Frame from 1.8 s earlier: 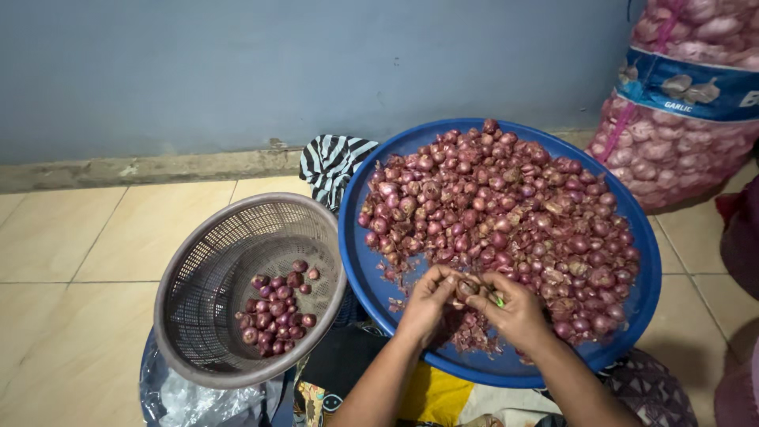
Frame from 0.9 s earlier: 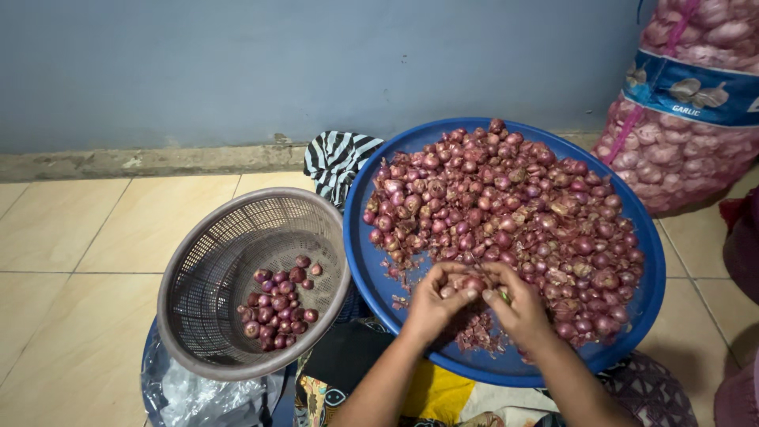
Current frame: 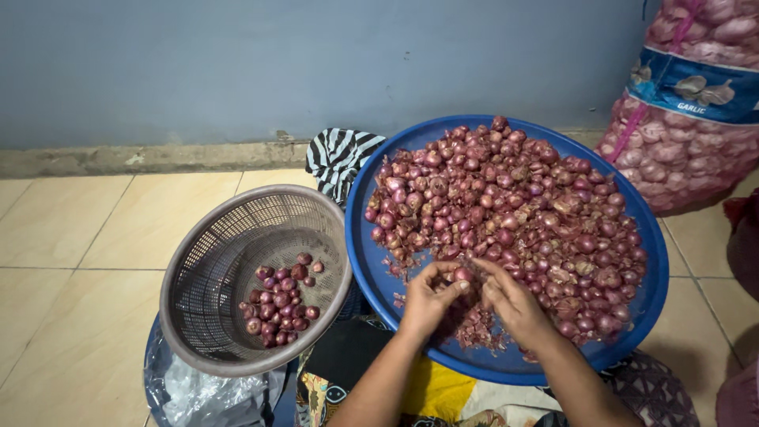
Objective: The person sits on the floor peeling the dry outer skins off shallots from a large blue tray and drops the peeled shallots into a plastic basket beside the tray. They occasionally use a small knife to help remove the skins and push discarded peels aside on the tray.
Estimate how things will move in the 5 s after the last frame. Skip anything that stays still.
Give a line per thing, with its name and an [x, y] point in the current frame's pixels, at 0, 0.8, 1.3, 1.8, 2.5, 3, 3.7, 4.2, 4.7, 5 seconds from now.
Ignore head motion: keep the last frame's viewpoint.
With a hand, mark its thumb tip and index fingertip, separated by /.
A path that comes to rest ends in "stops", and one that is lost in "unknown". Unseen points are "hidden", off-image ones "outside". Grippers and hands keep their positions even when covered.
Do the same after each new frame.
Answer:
small green-handled knife: [479, 275] [488, 277] [493, 278] [475, 274] [472, 278] [476, 270] [475, 270] [469, 277] [480, 267] [512, 288]
red shallot: [463, 275] [476, 286] [475, 287] [465, 279] [459, 281] [459, 278] [456, 273] [455, 276] [453, 280] [455, 286]
left hand: [466, 284]/[459, 268] [480, 297]/[471, 280] [485, 298]/[471, 285] [476, 292]/[460, 279] [468, 289]/[455, 275] [465, 287]/[456, 273] [457, 279]/[453, 265] [456, 277]/[453, 269] [448, 277]/[454, 269] [450, 274]/[459, 275]

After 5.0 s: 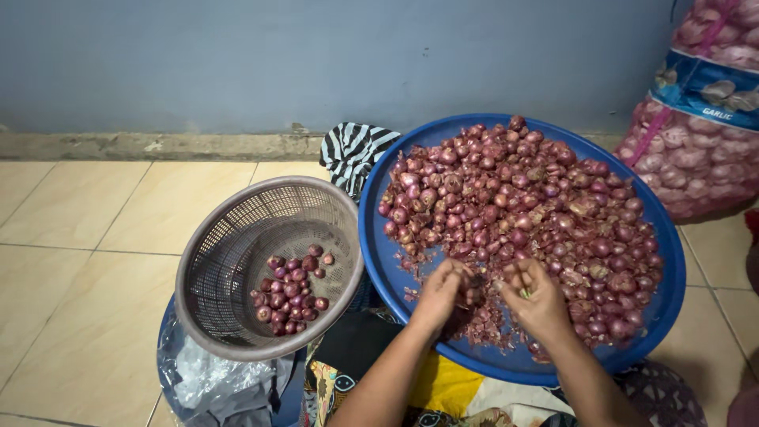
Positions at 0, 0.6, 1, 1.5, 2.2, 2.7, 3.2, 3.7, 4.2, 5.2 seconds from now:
small green-handled knife: [522, 289] [515, 289] [514, 290] [501, 297] [480, 279] [486, 280] [493, 283] [485, 272] [503, 263] [508, 291]
red shallot: hidden hidden hidden [470, 291] [467, 280] [471, 281] [482, 291] [467, 276] hidden hidden
red shallot: hidden hidden hidden hidden hidden hidden hidden hidden [463, 240] [483, 276]
left hand: [460, 272]/[469, 274] [356, 241]/[343, 224] [417, 247]/[421, 231] [474, 289]/[473, 283] [472, 280]/[463, 270] [482, 280]/[473, 272] [488, 294]/[482, 285] [467, 273]/[461, 265] [460, 262]/[465, 245] [485, 271]/[483, 275]
right hand: [498, 283]/[497, 272] [498, 281]/[500, 276] [498, 286]/[503, 274] [481, 294]/[482, 284] [486, 291]/[479, 270] [493, 290]/[484, 277] [495, 283]/[487, 276] [497, 281]/[489, 265] [505, 277]/[502, 256] [487, 290]/[493, 275]

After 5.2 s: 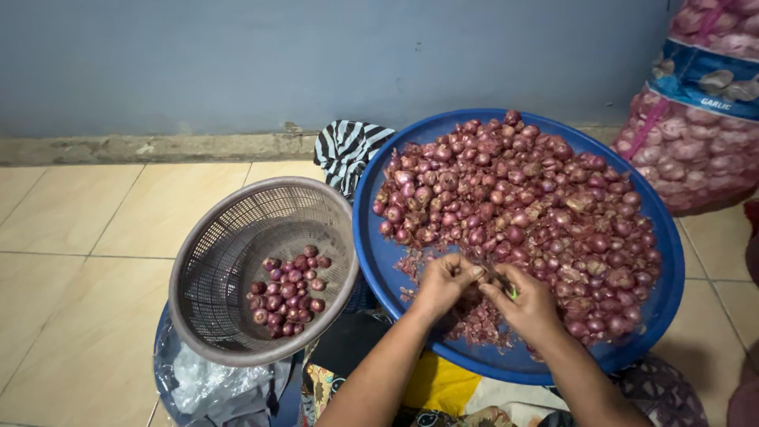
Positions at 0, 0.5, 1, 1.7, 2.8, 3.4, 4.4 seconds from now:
small green-handled knife: [506, 288] [517, 286] [481, 268] [492, 267] [482, 269] [481, 265] [485, 262]
left hand: [482, 268]/[480, 273] [491, 288]/[485, 273] [477, 273]/[472, 265] [480, 274]/[477, 263] [473, 272]/[466, 255] [471, 272]/[467, 259] [472, 271]/[471, 261]
right hand: [484, 287]/[490, 272] [495, 279]/[495, 272] stops

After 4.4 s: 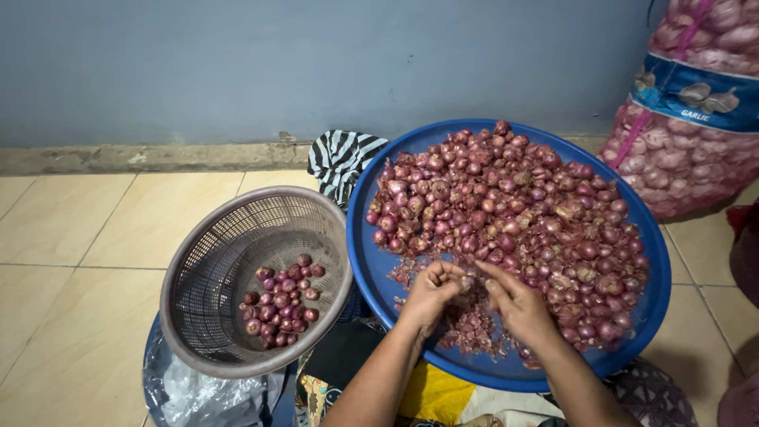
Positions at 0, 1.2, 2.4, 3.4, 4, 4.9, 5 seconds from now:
small green-handled knife: [478, 269] [503, 289] [491, 267] [491, 274] [488, 271] [501, 259] [499, 258]
red shallot: [466, 282] [477, 272] [478, 267] [480, 278] [476, 268] hidden hidden
left hand: [465, 278]/[464, 269] [482, 276]/[480, 266] [474, 269]/[470, 261] [484, 281]/[480, 270] [471, 272]/[468, 260] [327, 253]/[306, 237] [371, 252]/[361, 237]
right hand: [489, 287]/[481, 265] [486, 283]/[489, 279] [494, 283]/[493, 262] [492, 280]/[486, 268] [494, 284]/[485, 265] [508, 272]/[500, 254] [508, 273]/[500, 256]

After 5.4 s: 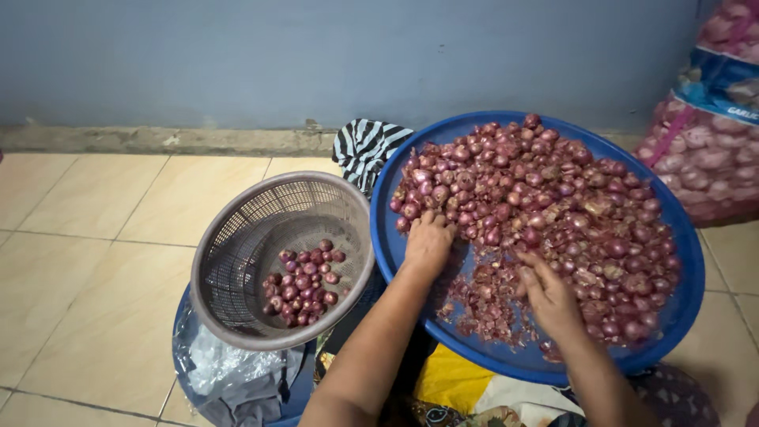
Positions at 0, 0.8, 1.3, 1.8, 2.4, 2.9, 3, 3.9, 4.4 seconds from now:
small green-handled knife: [519, 260] [517, 290] [527, 282] [502, 273] [502, 279] [501, 264] [497, 270] [497, 262] [520, 292]
red shallot: [434, 218] [494, 278] [502, 281] [492, 274] [491, 283] [475, 270] [482, 274] [480, 268] [495, 278]
left hand: [448, 235]/[452, 231] [497, 277]/[492, 269] [505, 289]/[497, 272] [490, 275]/[485, 268] [492, 281]/[487, 276] [485, 272]/[483, 263] [484, 271]/[483, 264] [476, 268]/[482, 262] [495, 276]/[497, 279]
right hand: [524, 271]/[518, 254] [497, 290]/[504, 276] [509, 275]/[510, 265] [514, 285]/[505, 265] [508, 285]/[504, 273] [512, 280]/[505, 267] [508, 285]/[501, 266] [508, 282]/[499, 260] [498, 291]/[498, 269]

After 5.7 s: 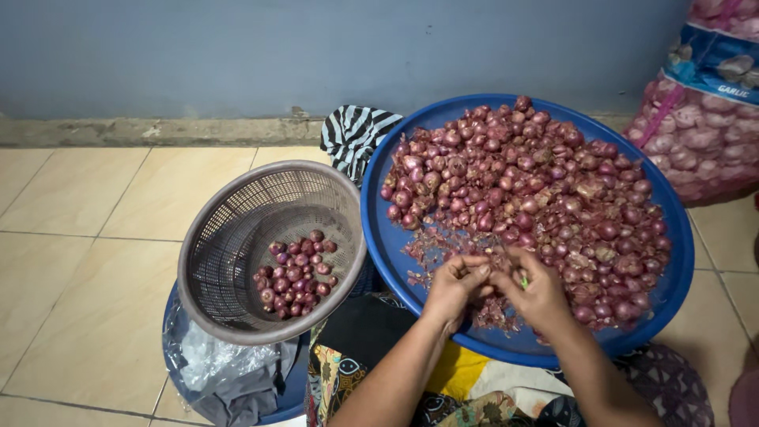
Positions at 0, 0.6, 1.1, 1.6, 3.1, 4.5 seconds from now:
small green-handled knife: [519, 278] [495, 262] [502, 270] [491, 261] [541, 234] hidden
left hand: [486, 270]/[488, 266] [483, 266]/[478, 258] [495, 278]/[491, 273] [479, 264]/[477, 257] [476, 258]/[483, 261] [492, 270]/[492, 259]
right hand: [501, 271]/[499, 260] [501, 275]/[493, 257] [504, 271]/[497, 269] [499, 274]/[488, 256] [530, 241]/[536, 232] [508, 271]/[500, 251]

